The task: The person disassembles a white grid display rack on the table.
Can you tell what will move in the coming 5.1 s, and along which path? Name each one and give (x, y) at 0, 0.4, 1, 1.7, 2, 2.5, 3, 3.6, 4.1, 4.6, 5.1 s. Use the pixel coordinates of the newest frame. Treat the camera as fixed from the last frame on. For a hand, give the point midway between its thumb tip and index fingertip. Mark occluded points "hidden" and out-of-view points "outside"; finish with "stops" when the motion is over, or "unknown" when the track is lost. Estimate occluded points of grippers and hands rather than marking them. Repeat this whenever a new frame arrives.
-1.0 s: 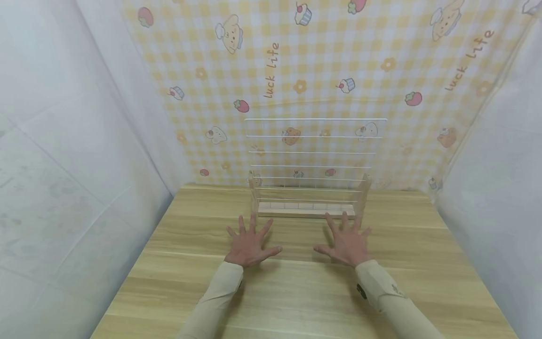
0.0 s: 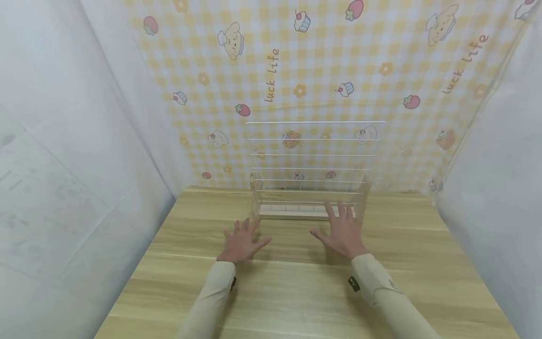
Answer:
white wire grid panel: (311, 169) (311, 169) (311, 169) (312, 168) (312, 170) (311, 171) (311, 171) (316, 154) (311, 141) (315, 124) (340, 114)
left hand: (261, 230) (252, 216) (248, 191) (251, 176) (250, 177) (249, 186) (250, 188) (250, 189) (249, 192) (250, 194) (251, 199)
right hand: (316, 216) (312, 200) (308, 179) (305, 170) (306, 171) (308, 171) (309, 171) (314, 154) (310, 140) (317, 122) (337, 113)

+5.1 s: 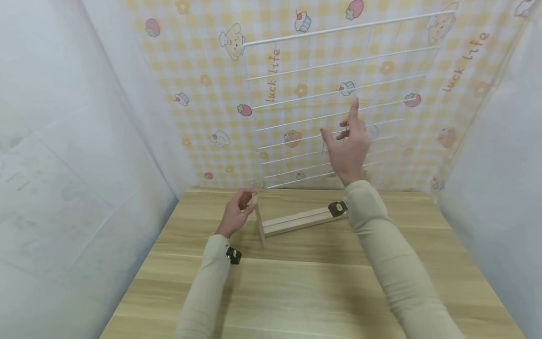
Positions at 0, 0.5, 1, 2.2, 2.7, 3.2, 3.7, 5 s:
white wire grid panel: (340, 113) (371, 124) (377, 145) (371, 203) (372, 214) (373, 225) (375, 233) (370, 237)
wooden rack stand: (307, 218) (309, 221) (305, 224) (293, 225) (293, 227) (292, 226) stops
left hand: (253, 198) (251, 208) (250, 219) (259, 251) (270, 261) (278, 265) (281, 263) (282, 262)
right hand: (338, 112) (363, 123) (374, 143) (371, 194) (368, 204) (366, 216) (364, 225) (361, 236)

